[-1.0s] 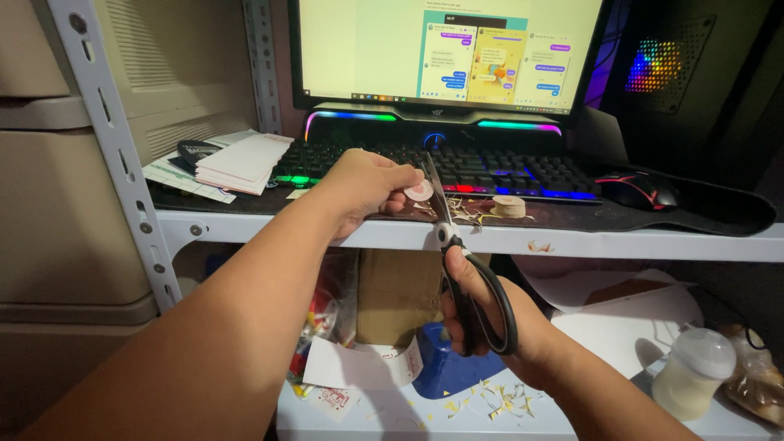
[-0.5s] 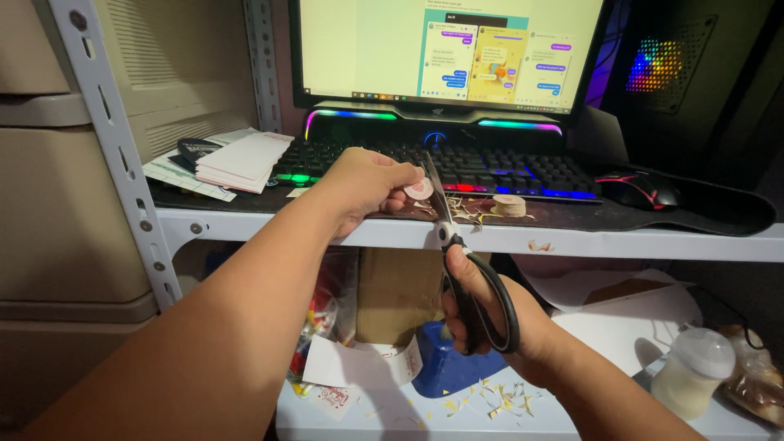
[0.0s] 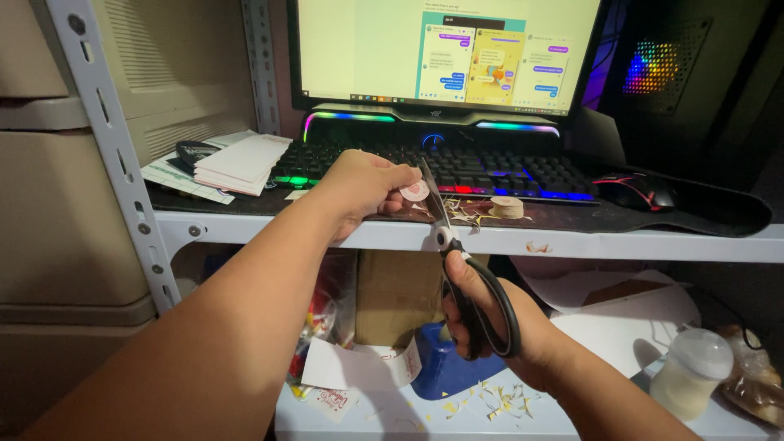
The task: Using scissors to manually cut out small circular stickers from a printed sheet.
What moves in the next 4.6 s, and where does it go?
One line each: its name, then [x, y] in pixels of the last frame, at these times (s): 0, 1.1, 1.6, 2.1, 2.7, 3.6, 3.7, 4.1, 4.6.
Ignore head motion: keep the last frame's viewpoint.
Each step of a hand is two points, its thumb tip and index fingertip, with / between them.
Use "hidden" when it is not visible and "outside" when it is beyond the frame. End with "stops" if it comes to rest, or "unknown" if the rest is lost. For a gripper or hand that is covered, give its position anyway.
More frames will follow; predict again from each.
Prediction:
black-and-white scissors: [450, 247] [449, 244] [453, 241] [462, 253] [466, 255] [458, 258] [457, 258] [459, 259] [452, 260]
round pink-and-white sticker: [415, 190] [415, 192] [410, 148] hidden hidden [505, 203] stops
left hand: [420, 170]/[413, 186] [423, 173]/[417, 186] [406, 139]/[413, 140] [477, 195]/[483, 204] [530, 218]/[530, 216] [328, 197]/[290, 188] [320, 190]/[289, 189] [325, 198]/[281, 200] [309, 202]/[282, 192]
right hand: [451, 251]/[452, 317] [447, 248]/[455, 313] [445, 251]/[454, 305] [443, 259]/[465, 315] [446, 260]/[472, 325] [442, 274]/[475, 340] [442, 274]/[473, 338] [441, 276]/[471, 332] [436, 280]/[467, 335]

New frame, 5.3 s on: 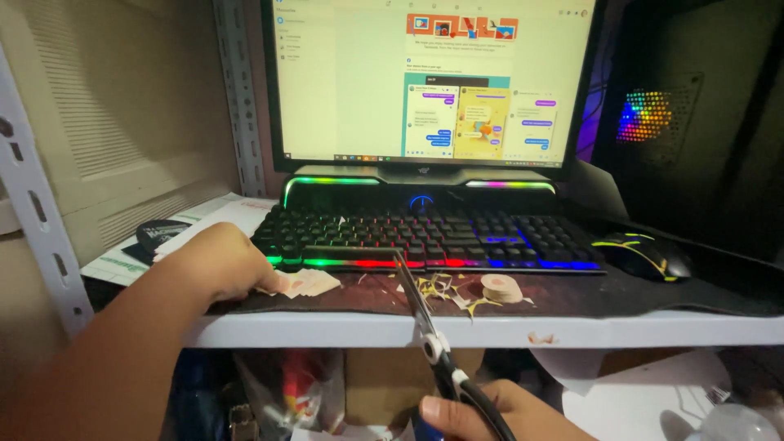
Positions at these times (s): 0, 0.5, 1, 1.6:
black-and-white scissors: [437, 356] [453, 330] [424, 337] [421, 339]
square printed sticker piece: [282, 285] [283, 296] [284, 302] [286, 306]
left hand: [289, 292]/[249, 288] [294, 305]/[268, 299] [281, 308]/[274, 288] [307, 308]/[281, 292]
right hand: [421, 408]/outside [410, 422]/[421, 414] [407, 375]/[435, 428] [405, 374]/[439, 416]

